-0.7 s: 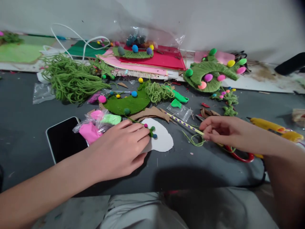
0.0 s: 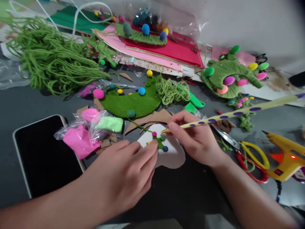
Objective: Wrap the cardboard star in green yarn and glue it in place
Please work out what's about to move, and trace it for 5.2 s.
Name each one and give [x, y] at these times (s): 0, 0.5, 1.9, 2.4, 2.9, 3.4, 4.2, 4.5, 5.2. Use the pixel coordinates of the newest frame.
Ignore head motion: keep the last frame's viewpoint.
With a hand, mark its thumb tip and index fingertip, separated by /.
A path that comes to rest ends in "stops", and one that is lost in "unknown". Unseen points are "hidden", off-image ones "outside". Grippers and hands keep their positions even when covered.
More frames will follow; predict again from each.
yellow pencil with purple dots: [222, 117] [208, 103] [201, 123] [200, 124] [201, 127] [198, 120] [202, 105] [197, 105] [169, 114]
left hand: [152, 165]/[156, 152] [141, 177]/[152, 161] [149, 170]/[157, 152] [150, 170]/[158, 151] [150, 169]/[159, 151] [150, 168]/[159, 150] [149, 166]/[158, 151] [149, 167]/[158, 152] [150, 170]/[157, 151]
right hand: [168, 126]/[168, 129] [209, 115]/[208, 86] [166, 132]/[170, 133] [164, 134]/[170, 135] [164, 133]/[169, 137] [159, 134]/[162, 137] [158, 131]/[158, 137] [158, 130]/[161, 138] [153, 137]/[155, 139]

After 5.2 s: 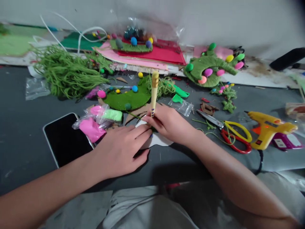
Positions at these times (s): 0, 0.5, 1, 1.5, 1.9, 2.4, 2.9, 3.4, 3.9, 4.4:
yellow pencil with purple dots: [154, 101] [158, 102] [159, 101] [163, 100] [172, 97] [196, 87] [196, 109] [197, 115] stops
right hand: [144, 118]/[147, 122] [145, 117]/[148, 122] [145, 118]/[148, 122] [147, 117]/[149, 123] [148, 117]/[149, 123] [159, 112]/[160, 119] [159, 123]/[159, 125] [161, 125]/[161, 127] stops

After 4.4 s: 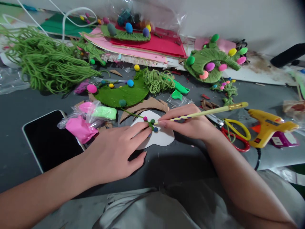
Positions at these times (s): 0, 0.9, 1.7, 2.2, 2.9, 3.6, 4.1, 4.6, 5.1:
yellow pencil with purple dots: [198, 114] [197, 111] [197, 111] [207, 107] [210, 149] [200, 146] [195, 153] stops
right hand: [161, 125]/[159, 126] [161, 124]/[160, 126] [161, 124]/[160, 126] [163, 121]/[164, 121] [166, 142]/[177, 144] [159, 134]/[167, 139] [157, 138]/[165, 141] stops

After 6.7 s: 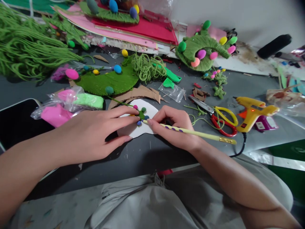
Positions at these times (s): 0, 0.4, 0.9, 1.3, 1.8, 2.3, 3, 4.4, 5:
yellow pencil with purple dots: [186, 131] [189, 132] [183, 139] [185, 140] [186, 139] [184, 138] [193, 132] [152, 63] [147, 64]
left hand: [130, 134]/[139, 122] [129, 134]/[138, 121] [129, 134]/[139, 123] [130, 134]/[140, 122] [129, 134]/[139, 120] [128, 133]/[139, 120] [128, 133]/[140, 120] [132, 142]/[142, 122] [132, 145]/[144, 126]
right hand: [148, 124]/[156, 128] [149, 124]/[158, 128] [150, 125]/[157, 129] [151, 125]/[159, 130] [151, 126]/[159, 130] [149, 126]/[155, 129] [153, 122]/[161, 125] [123, 99]/[134, 105] [121, 98]/[135, 105]

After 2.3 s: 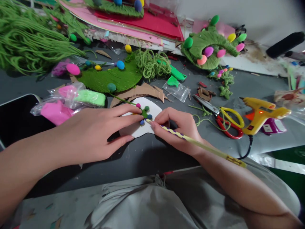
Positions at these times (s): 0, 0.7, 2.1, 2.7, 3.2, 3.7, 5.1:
yellow pencil with purple dots: [190, 139] [200, 133] [158, 58] [153, 59] [153, 55] [153, 59] [141, 60]
left hand: [130, 132]/[141, 119] [130, 132]/[142, 119] [134, 141]/[145, 121] [134, 145]/[147, 126] [135, 143]/[148, 125] [134, 144]/[148, 124] [135, 146]/[145, 129]
right hand: [152, 126]/[159, 129] [157, 121]/[165, 125] [127, 96]/[137, 103] [124, 95]/[139, 104] [124, 98]/[139, 105] [124, 98]/[140, 104] [120, 98]/[132, 102]

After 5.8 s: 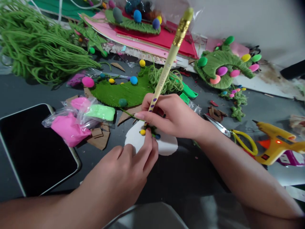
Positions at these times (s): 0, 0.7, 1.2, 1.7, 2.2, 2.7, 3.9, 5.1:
yellow pencil with purple dots: [162, 81] [161, 84] [166, 84] [204, 71] [217, 133] [208, 152] [208, 128] [178, 104]
left hand: [139, 166]/[152, 146] [144, 167]/[154, 143] [143, 167]/[153, 142] [136, 155]/[151, 132] [131, 148]/[148, 119] [127, 146]/[147, 121] [126, 146]/[146, 124] [127, 146]/[146, 123]
right hand: [135, 121]/[149, 126] [133, 127]/[145, 128] [134, 126]/[145, 126] [156, 98]/[164, 106] [158, 142]/[160, 139] [152, 148]/[153, 146] [149, 144]/[153, 144] [143, 136]/[145, 138]

